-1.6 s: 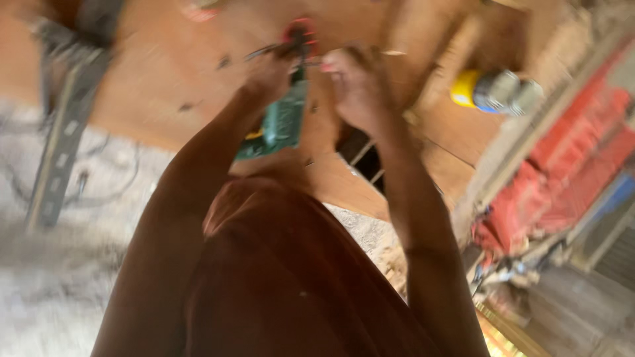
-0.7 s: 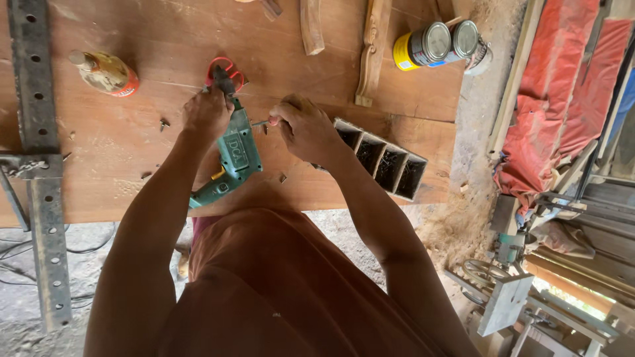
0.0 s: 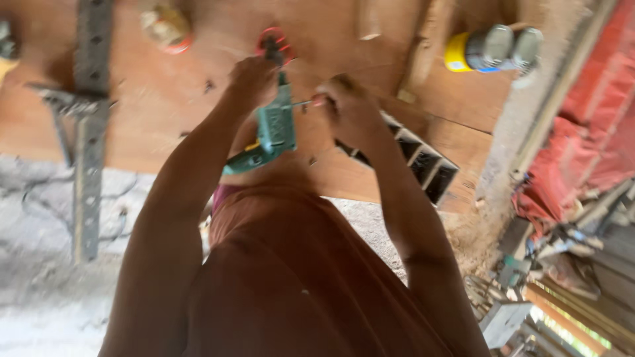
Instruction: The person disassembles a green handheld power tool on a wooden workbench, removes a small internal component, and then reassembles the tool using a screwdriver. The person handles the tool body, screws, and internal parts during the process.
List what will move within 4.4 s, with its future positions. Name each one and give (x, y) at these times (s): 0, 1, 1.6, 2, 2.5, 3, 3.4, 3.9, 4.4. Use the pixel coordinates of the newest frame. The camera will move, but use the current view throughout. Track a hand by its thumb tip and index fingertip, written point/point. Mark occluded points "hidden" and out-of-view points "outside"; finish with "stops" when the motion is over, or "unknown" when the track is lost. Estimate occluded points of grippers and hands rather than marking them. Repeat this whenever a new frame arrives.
green electric drill body: (272, 121) (267, 123) (262, 119) (258, 116) (234, 118) (232, 145) (220, 157) (225, 154) (222, 159)
red-handled screwdriver: (317, 101) (304, 93) (287, 90) (273, 94) (269, 80) (264, 87) (281, 68) (280, 63) (285, 58)
green drill casing half: (279, 125) (273, 124) (268, 122) (263, 113) (240, 116) (240, 150) (228, 158) (232, 153) (227, 157)
left hand: (275, 71)/(275, 68) (278, 66)/(271, 63) (234, 71)/(227, 63) (303, 122)/(265, 82) (299, 114)/(260, 66) (278, 87)/(280, 64) (272, 76)/(272, 61) (271, 77)/(275, 63) (271, 73)/(266, 47)
right hand: (321, 99)/(320, 92) (314, 91)/(311, 83) (291, 87)/(290, 83) (277, 99)/(285, 91) (272, 77)/(270, 76) (272, 91)/(268, 73) (282, 79)/(277, 47) (272, 53)/(293, 37) (288, 51)/(301, 36)

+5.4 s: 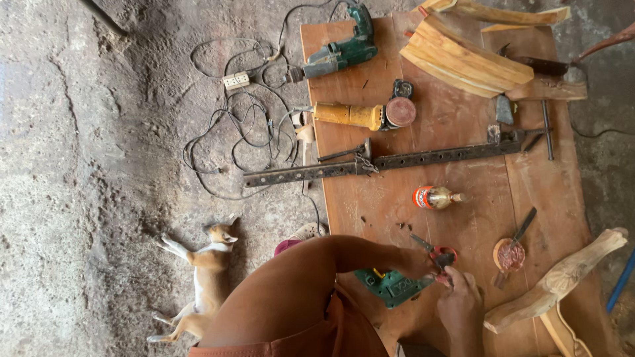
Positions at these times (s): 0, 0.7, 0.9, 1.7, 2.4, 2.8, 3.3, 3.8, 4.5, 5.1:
green electric drill body: (400, 285) (401, 283) (403, 283) (408, 286) (415, 283) (422, 292) (419, 293) stops
red-handled screwdriver: (443, 281) (448, 280) (450, 281) (445, 288) (448, 288) (448, 300) (453, 301) (446, 299) (452, 297) (451, 298)
green drill casing half: (403, 290) (404, 288) (405, 287) (411, 290) (417, 289) (425, 297) (421, 298) stops
left hand: (444, 286)/(451, 283) (441, 285)/(447, 281) (442, 289)/(448, 280) (432, 284)/(442, 270) (436, 275)/(446, 265) (424, 282)/(429, 273) (415, 283)/(422, 274) (415, 284)/(421, 275) (410, 291)/(419, 272) (411, 291)/(421, 273)
right hand: (447, 282)/(450, 265) (450, 276)/(469, 274) (455, 284)/(461, 267) (451, 291)/(461, 272) (443, 286)/(467, 275) (454, 301)/(472, 299) (451, 308)/(462, 290) (445, 299)/(459, 287) (449, 306)/(474, 285) (449, 303)/(463, 293)

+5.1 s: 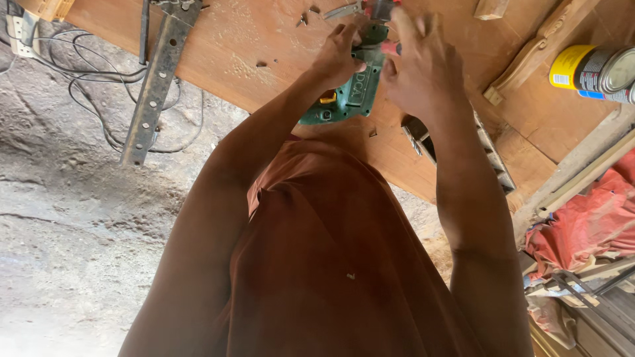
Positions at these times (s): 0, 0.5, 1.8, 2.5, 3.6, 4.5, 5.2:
green electric drill body: (354, 87) (353, 86) (354, 86) (351, 88) (351, 76) (338, 83) (333, 88)
red-handled screwdriver: (389, 48) (391, 52) (397, 57) hidden (408, 130) stops
green drill casing half: (360, 88) (358, 87) (360, 86) (358, 88) (361, 75) (346, 87) (339, 91)
left hand: (367, 64)/(361, 33) (361, 56)/(370, 20) (361, 62)/(361, 51) (373, 41)/(376, 38) (363, 92)/(357, 33) (350, 97)/(333, 51) (339, 104)/(327, 61)
right hand: (392, 55)/(398, 24) (392, 53)/(396, 49) (401, 64)/(402, 58) (426, 106)/(439, 92) (442, 244)/(461, 246) (375, 140)/(394, 117) (325, 126)/(359, 95)

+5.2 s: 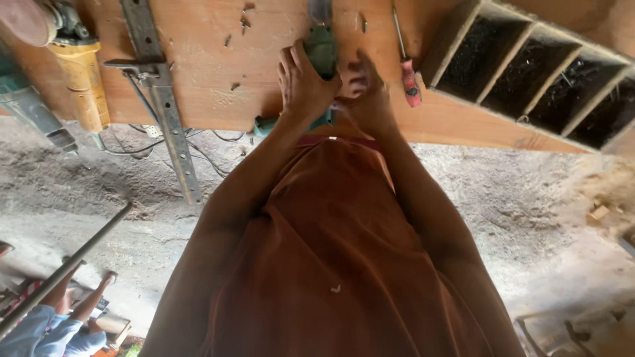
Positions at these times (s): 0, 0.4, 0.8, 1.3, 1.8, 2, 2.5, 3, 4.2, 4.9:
green electric drill body: (321, 61) (325, 60) (313, 94) (308, 115) (306, 115) (305, 114) (313, 91) (310, 74) (319, 74) (326, 67)
green drill casing half: (330, 61) (332, 58) (324, 93) (319, 116) (317, 117) (318, 115) (323, 92) (319, 76) (325, 67) (328, 61)
left hand: (338, 74)/(301, 37) (345, 71)/(303, 41) (335, 113)/(297, 64) (323, 137)/(293, 85) (324, 135)/(292, 86) (323, 133)/(291, 84) (331, 114)/(303, 60) (324, 98)/(296, 45) (308, 113)/(312, 100) (309, 76)/(316, 53)
right hand: (330, 106)/(353, 54) outside (297, 44)/(303, 43) (292, 70)/(297, 61) (290, 73)/(287, 51) (291, 70)/(287, 46) (301, 48)/(295, 20) (295, 30)/(288, 2) (314, 98)/(344, 40) (317, 95)/(336, 47)

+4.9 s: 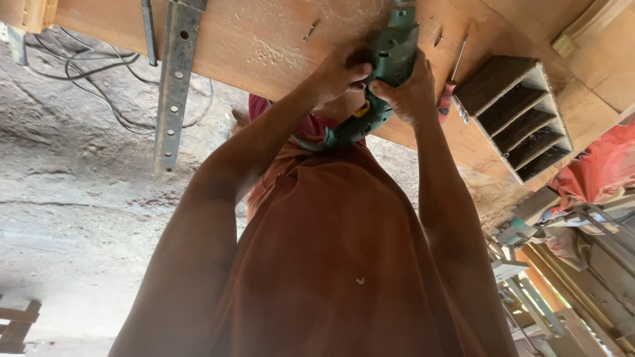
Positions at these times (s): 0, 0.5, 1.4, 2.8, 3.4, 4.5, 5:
green electric drill body: (388, 63) (390, 58) (391, 59) (347, 65) (366, 54) hidden hidden
green drill casing half: (402, 61) (400, 45) (425, 46) (512, 130) (451, 158) stops
left hand: (372, 66)/(374, 42) (391, 70)/(405, 16) (376, 51)/(399, 12) (362, 51)/(349, 53) (330, 52)/(323, 37) unknown
right hand: (371, 87)/(403, 48) (372, 91)/(421, 40) (398, 88)/(432, 41) (416, 112)/(439, 88) (410, 129)/(415, 110) unknown

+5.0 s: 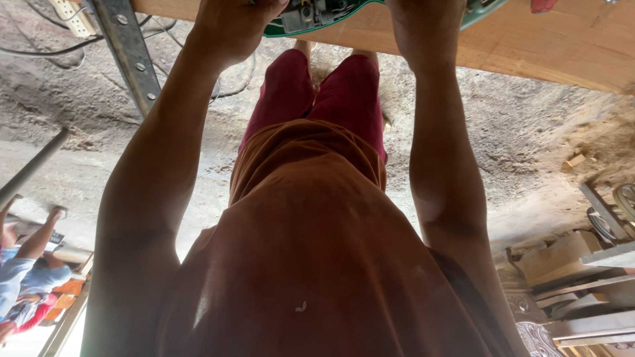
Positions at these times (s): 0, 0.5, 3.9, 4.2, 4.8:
green electric drill body: hidden (314, 9) outside outside outside

